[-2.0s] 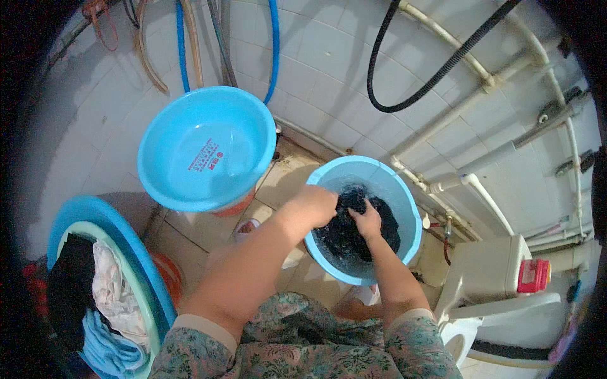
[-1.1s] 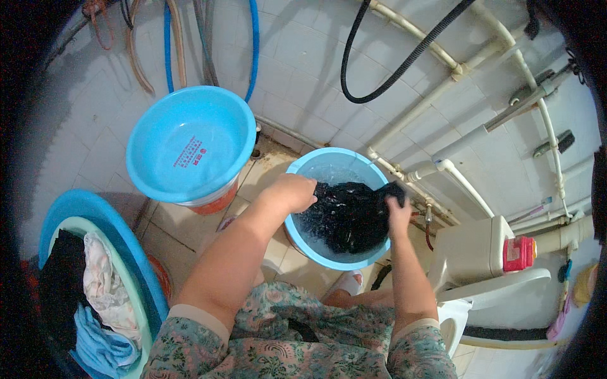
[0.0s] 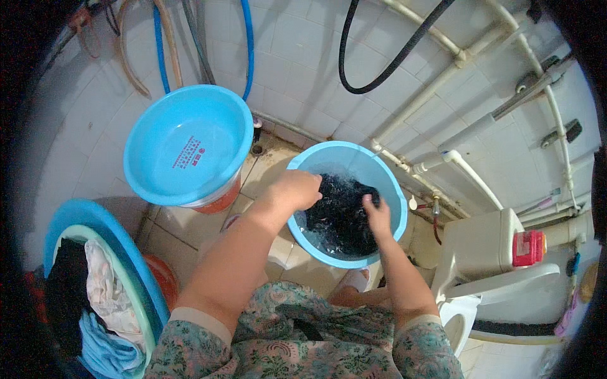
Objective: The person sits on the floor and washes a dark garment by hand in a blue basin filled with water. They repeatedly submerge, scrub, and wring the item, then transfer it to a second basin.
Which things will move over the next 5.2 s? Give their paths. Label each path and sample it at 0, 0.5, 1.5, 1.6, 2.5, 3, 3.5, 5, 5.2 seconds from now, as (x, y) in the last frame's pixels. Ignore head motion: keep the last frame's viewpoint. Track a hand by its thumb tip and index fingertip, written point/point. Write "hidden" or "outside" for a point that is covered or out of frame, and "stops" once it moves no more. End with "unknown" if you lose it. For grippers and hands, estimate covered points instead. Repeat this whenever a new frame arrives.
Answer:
black shorts with pale pocket lining: (343, 213) (405, 197) (370, 205) (374, 205) (368, 203) (366, 194) (371, 199) (381, 203) (378, 198)
left hand: (318, 195)/(311, 185) (316, 197)/(310, 184) (321, 198)/(316, 191) (321, 199)/(319, 190) (336, 155)/(338, 157) (339, 158)/(355, 166) (359, 170)/(370, 171) (329, 135)/(333, 137) (329, 115)/(336, 119)
right hand: (365, 196)/(370, 191) (481, 152)/(456, 143) (416, 188)/(418, 178) (419, 198)/(422, 184) (418, 197)/(422, 186) (350, 219)/(362, 200) (353, 215)/(360, 210) (437, 209)/(435, 204) (425, 201)/(426, 197)

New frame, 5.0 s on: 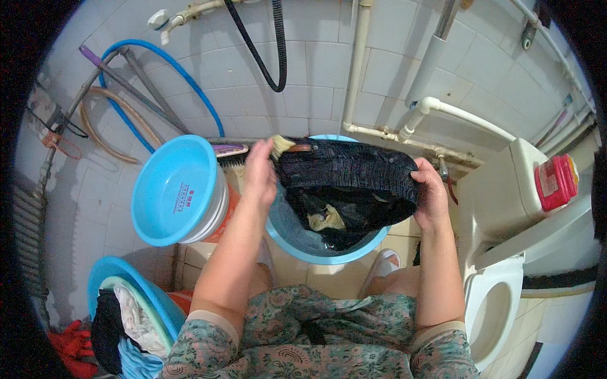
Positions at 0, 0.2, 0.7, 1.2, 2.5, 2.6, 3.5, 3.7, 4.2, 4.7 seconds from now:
black shorts with pale pocket lining: (343, 188) (331, 184) (317, 200) (335, 210) (326, 203) (325, 203) (315, 188) (340, 195) (349, 202) (323, 197)
left hand: (271, 141)/(278, 140) (245, 128)/(254, 127) (289, 159)/(307, 162) (321, 194)/(317, 157) (288, 160)/(305, 162) (283, 157)/(301, 159) (236, 160)/(245, 144) (276, 187)/(274, 165) (325, 177)/(333, 175) (294, 180)/(317, 172)
right hand: (414, 172)/(410, 167) (399, 168)/(401, 162) (328, 205)/(332, 178) (355, 173)/(346, 179) (362, 177)/(353, 173) (363, 175)/(355, 170) (391, 170)/(385, 157) (399, 174)/(391, 156) (400, 185)/(401, 164) (332, 211)/(339, 206)

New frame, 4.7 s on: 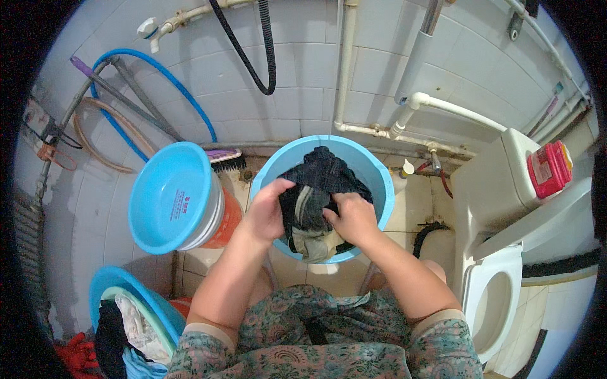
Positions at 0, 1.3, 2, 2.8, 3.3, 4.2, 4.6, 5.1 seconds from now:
black shorts with pale pocket lining: (318, 197) (349, 197) (313, 199) (334, 183) (340, 199) (307, 199) (307, 197) (336, 204)
left hand: (288, 181)/(311, 173) (342, 207)/(328, 182) (287, 160)/(309, 153) (333, 196)/(332, 186) (326, 206)/(325, 191) (275, 153)/(295, 153) (269, 152)/(272, 148) (321, 188)/(323, 176)
right hand: (327, 211)/(334, 206) (389, 163)/(371, 163) (348, 187)/(360, 182) (382, 154)/(365, 155) (373, 166)/(355, 168) (335, 194)/(346, 184) (355, 182)/(359, 189) (376, 164)/(361, 165)

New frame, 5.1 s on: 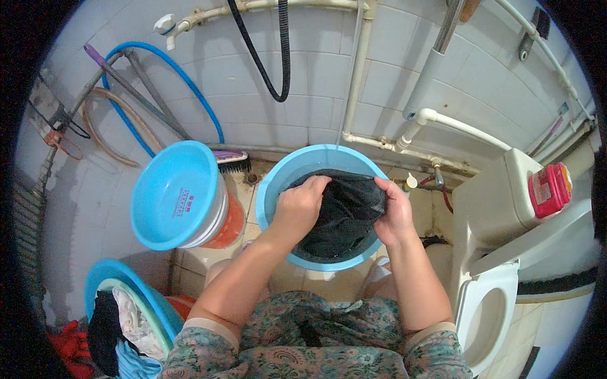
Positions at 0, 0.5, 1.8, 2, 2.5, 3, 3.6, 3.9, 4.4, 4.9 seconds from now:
black shorts with pale pocket lining: (339, 213) (341, 209) (339, 227) (334, 230) (345, 214) (336, 218) (315, 212) (312, 209) (309, 217) (317, 210)
left hand: (325, 197)/(328, 185) (323, 196)/(326, 190) (327, 209)/(332, 196) (327, 210)/(337, 201) (309, 217)/(313, 220) (319, 207)/(319, 191) (296, 181)/(310, 171) (280, 174)/(287, 164) (296, 184)/(295, 167) (309, 225)/(306, 222)
right hand: (380, 177)/(366, 177) (391, 173)/(377, 176) (356, 237)/(358, 226) (357, 231)/(353, 223) (380, 185)/(376, 188) (362, 187)/(357, 195) (327, 222)/(334, 206) (314, 239)/(316, 225) (329, 219)/(327, 210) (330, 224)/(324, 220)

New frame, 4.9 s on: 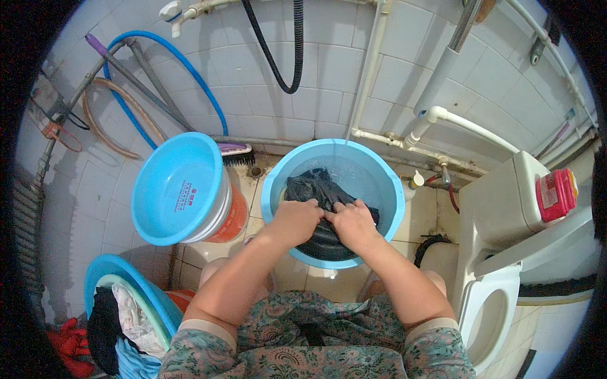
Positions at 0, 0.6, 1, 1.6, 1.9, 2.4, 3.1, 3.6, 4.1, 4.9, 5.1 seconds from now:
black shorts with pale pocket lining: (325, 206) (331, 209) (336, 215) (341, 215) (335, 214) (341, 209) (331, 207) (322, 216) (331, 212) (330, 217) (323, 203)
left hand: (317, 221)/(313, 218) (278, 210)/(278, 207) (326, 201)/(333, 197) (337, 212)/(345, 181) (324, 201)/(326, 200) (326, 188)/(329, 180) (313, 165)/(317, 165) (293, 183)/(294, 175) (319, 242)/(321, 235) (327, 189)/(321, 190) (296, 148)/(294, 148)
right hand: (338, 221)/(332, 216) (386, 189)/(390, 185) (374, 216)/(372, 209) (358, 205)/(356, 201) (353, 212)/(351, 202) (368, 186)/(371, 183) (340, 228)/(344, 210) (339, 235)/(349, 232) (353, 206)/(364, 200) (344, 226)/(350, 217) (354, 211)/(350, 200)

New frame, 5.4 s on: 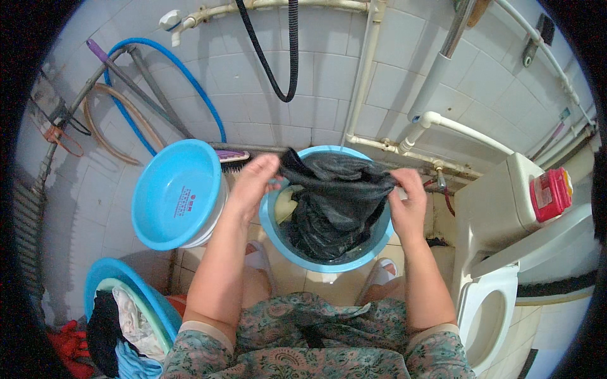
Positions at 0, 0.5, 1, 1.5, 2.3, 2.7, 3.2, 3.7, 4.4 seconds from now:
black shorts with pale pocket lining: (334, 202) (331, 220) (329, 215) (345, 214) (318, 214) (342, 207) (349, 200) (330, 208) (339, 216)
left hand: (273, 161)/(277, 163) (317, 214)/(316, 200) (316, 172)/(331, 176) (343, 207)/(342, 175) (287, 196)/(295, 175) (318, 214)/(325, 184) (354, 226)/(348, 188) (299, 195)/(308, 178) (329, 208)/(341, 184)
right hand: (386, 192)/(385, 178) (347, 217)/(352, 207) (351, 198)/(353, 189) (371, 177)/(356, 175) (343, 237)/(352, 222) (371, 205)/(378, 192) (372, 187)/(373, 176) (373, 189)/(372, 189) (372, 198)/(364, 194)

